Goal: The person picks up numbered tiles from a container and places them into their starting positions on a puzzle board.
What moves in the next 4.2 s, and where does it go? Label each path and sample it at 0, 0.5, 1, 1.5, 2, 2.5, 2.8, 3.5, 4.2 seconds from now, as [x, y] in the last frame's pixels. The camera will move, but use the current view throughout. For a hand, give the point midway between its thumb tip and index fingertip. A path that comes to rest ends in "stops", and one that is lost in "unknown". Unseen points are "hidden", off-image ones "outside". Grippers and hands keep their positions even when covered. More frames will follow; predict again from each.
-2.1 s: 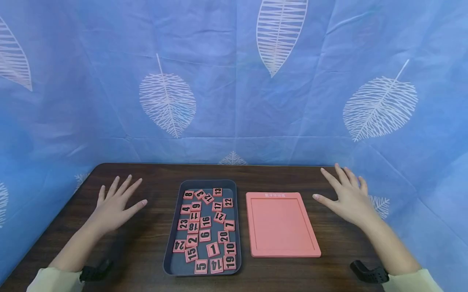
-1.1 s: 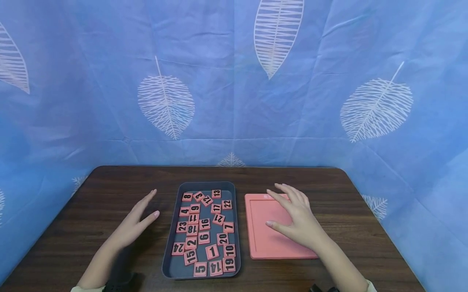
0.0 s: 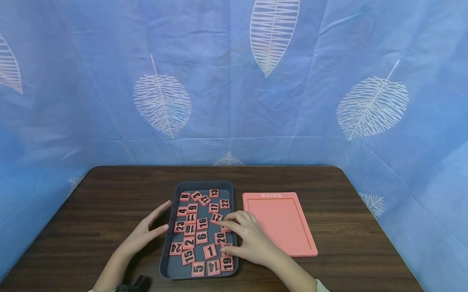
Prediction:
pink number 1 tile: [210, 251] [210, 251] [210, 251] [210, 253] [214, 242] [228, 223] [239, 211] [253, 204] [253, 203]
right hand: [224, 236] [215, 246] [215, 249] [217, 254] [221, 241] [236, 223] [247, 212] [260, 204] [261, 203]

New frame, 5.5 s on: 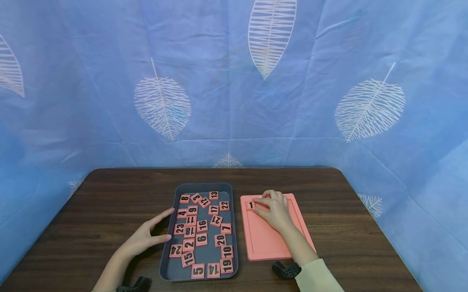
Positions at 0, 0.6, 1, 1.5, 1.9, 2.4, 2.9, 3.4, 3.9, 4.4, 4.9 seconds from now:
pink number 2 tile: [189, 244] [189, 244] [189, 244] [189, 244] [189, 244] [189, 244] [188, 245] [189, 242] [193, 231] [213, 219] [235, 207]
right hand: [258, 203] [252, 202] [235, 211] [208, 232] [197, 242] [196, 245] [197, 247] [197, 244] [202, 234] [220, 222] [243, 212]

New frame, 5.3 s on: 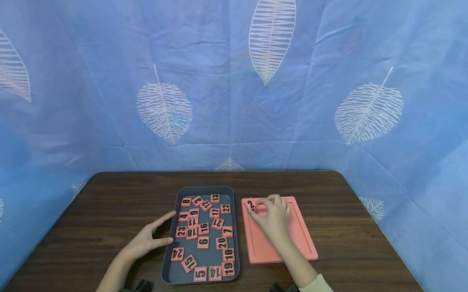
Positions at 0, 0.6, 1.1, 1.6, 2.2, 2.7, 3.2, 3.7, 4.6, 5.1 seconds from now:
pink number 2 tile: [250, 204] [262, 206] stops
right hand: [258, 209] [267, 210] [268, 212] [267, 212] [265, 207] [256, 208] [229, 198] [206, 191] [200, 200] [201, 200]

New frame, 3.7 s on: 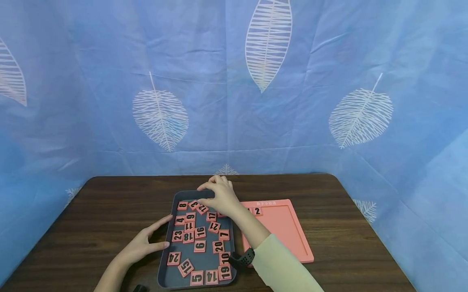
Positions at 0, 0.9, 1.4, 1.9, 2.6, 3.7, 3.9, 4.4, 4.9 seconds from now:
pink number 3 tile: [194, 205] [194, 205] [195, 205] [193, 207] [198, 203] [231, 201] [241, 202] [261, 206] [268, 210]
right hand: [202, 196] [197, 204] [198, 204] [199, 207] [204, 206] [237, 205] [247, 206] [267, 210] [273, 212]

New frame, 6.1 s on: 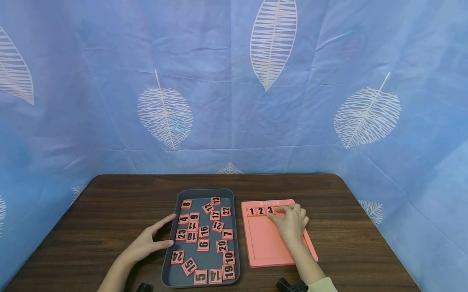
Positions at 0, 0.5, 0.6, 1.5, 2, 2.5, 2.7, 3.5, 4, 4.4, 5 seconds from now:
pink number 4 tile: [184, 219] [184, 219] [184, 219] [184, 219] [184, 219] [184, 219] [184, 219] [183, 219] [184, 217] [189, 212] [204, 205]
right hand: [277, 212] [274, 206] [271, 206] [244, 218] [219, 219] [193, 213] [190, 213] [189, 219] [190, 219] [196, 214] [210, 208]

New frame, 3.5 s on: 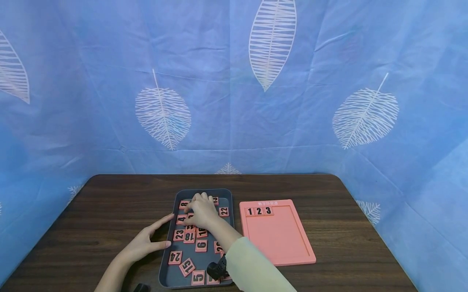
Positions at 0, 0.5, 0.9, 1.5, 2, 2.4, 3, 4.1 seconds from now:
pink number 4 tile: [181, 219] [182, 217] [187, 213] [202, 206] [226, 206] [250, 206] [273, 208] [279, 211]
right hand: [187, 219] [188, 219] [194, 215] [209, 209] [233, 209] [256, 210] [279, 212] [286, 214]

